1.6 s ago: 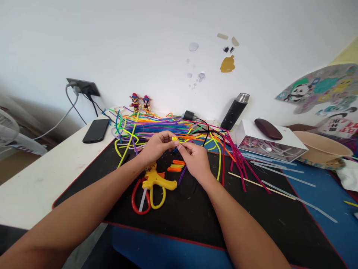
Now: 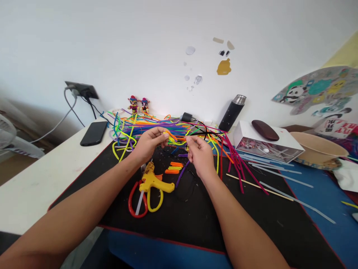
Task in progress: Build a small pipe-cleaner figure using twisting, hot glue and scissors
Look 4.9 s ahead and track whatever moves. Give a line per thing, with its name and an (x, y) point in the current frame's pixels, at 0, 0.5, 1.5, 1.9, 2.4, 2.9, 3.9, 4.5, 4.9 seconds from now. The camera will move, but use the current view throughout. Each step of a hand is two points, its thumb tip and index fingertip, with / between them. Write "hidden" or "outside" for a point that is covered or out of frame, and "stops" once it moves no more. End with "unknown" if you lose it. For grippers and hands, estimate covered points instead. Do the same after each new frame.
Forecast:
orange and yellow pipe-cleaner bundle: (168, 136) (169, 137) (171, 135) (176, 139) (180, 141) (181, 142) (177, 143) (176, 144) (174, 145)
left hand: (170, 135)/(168, 136) (170, 134)/(166, 135) (171, 135)/(168, 132) (178, 143)/(173, 137) (181, 148)/(178, 140) (180, 142)/(176, 142) (180, 145)/(175, 145) (180, 147)/(176, 144) (175, 146)/(171, 143)
right hand: (186, 136)/(185, 140) (198, 129)/(199, 151) (173, 144)/(173, 154) (184, 135)/(179, 149) (181, 138)/(182, 148) (179, 140)/(181, 149) (179, 141)/(181, 147) (177, 142)/(179, 147) (177, 141)/(176, 146)

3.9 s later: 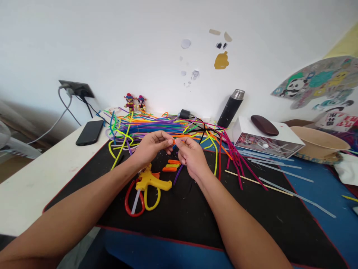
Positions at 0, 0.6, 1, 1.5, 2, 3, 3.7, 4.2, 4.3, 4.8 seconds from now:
yellow hot glue gun: (150, 180) (150, 180) (150, 180) (150, 180) (150, 180) (150, 180) (150, 180) (150, 179) (150, 178) (162, 153)
orange and yellow pipe-cleaner bundle: (174, 140) (173, 141) (171, 142) (168, 147) (170, 143) (169, 139) (160, 131) (159, 129) (159, 129) (145, 119)
left hand: (176, 142)/(172, 142) (176, 144)/(172, 141) (172, 143)/(168, 141) (168, 146)/(165, 145) (169, 143)/(167, 140) (167, 139)/(167, 137) (160, 129)/(160, 128) (158, 128)/(158, 128) (157, 127)/(157, 128) (143, 115)/(142, 117)
right hand: (175, 138)/(177, 145) (174, 139)/(176, 144) (173, 138)/(173, 143) (180, 134)/(178, 140) (173, 139)/(173, 144) (176, 136)/(176, 142) (160, 153)/(162, 156) (148, 192)/(154, 177) (149, 191)/(154, 177) (160, 156)/(161, 157)

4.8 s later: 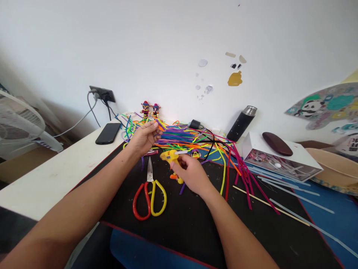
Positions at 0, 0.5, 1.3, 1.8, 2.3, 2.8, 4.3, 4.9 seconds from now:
yellow hot glue gun: (173, 160) (195, 145) (192, 148) stops
orange and yellow pipe-cleaner bundle: (160, 126) (168, 132) (171, 138) stops
left hand: (159, 123)/(158, 124) (166, 130)/(165, 132) (171, 136)/(170, 137) (173, 139)/(172, 138) (174, 140)/(172, 139) (174, 139)/(172, 139) (172, 136)/(170, 135) (172, 137)/(171, 137)
right hand: (171, 163)/(171, 164) (198, 141)/(190, 147) (188, 145)/(185, 161) (188, 147)/(184, 161) (187, 147)/(185, 163) (188, 147)/(186, 163) (185, 148)/(186, 166) (184, 148)/(187, 167)

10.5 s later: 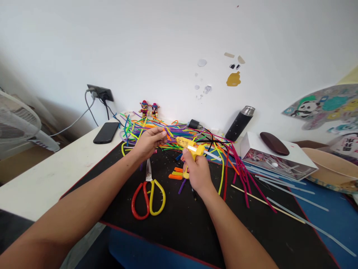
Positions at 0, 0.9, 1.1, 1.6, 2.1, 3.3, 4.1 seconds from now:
yellow hot glue gun: (189, 149) (173, 160) (165, 165) (159, 173) (160, 170) (157, 181) (157, 181)
orange and yellow pipe-cleaner bundle: (169, 134) (165, 131) (165, 131) (168, 134) (168, 134) (170, 137) (179, 147)
short folded orange pipe cleaner: (175, 177) (175, 177) hidden hidden hidden (169, 175) (186, 147)
left hand: (168, 133)/(166, 133) (165, 129)/(162, 131) (166, 130)/(163, 131) (167, 132)/(166, 133) (168, 132)/(166, 133) (171, 136)/(168, 137) (181, 148)/(178, 148)
right hand: (184, 148)/(182, 161) (167, 163)/(173, 165) (159, 171)/(168, 170) (155, 179)/(164, 174) (158, 177)/(164, 175) (173, 176)/(174, 178) (185, 149)/(187, 153)

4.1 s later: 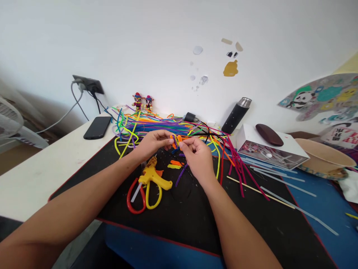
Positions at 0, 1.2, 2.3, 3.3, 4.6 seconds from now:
orange and yellow pipe-cleaner bundle: (174, 141) (174, 142) (175, 143) (173, 138) (168, 133)
short folded orange pipe cleaner: (180, 140) (176, 142) (177, 145) (175, 136) (169, 131)
left hand: (176, 142)/(173, 142) (178, 146)/(175, 143) (178, 144)/(177, 143) (173, 135)/(173, 136) (166, 128)/(165, 130)
right hand: (180, 143)/(182, 146) (178, 146)/(179, 151) (178, 146)/(178, 150) (188, 135)/(181, 142) (172, 167)/(172, 168)

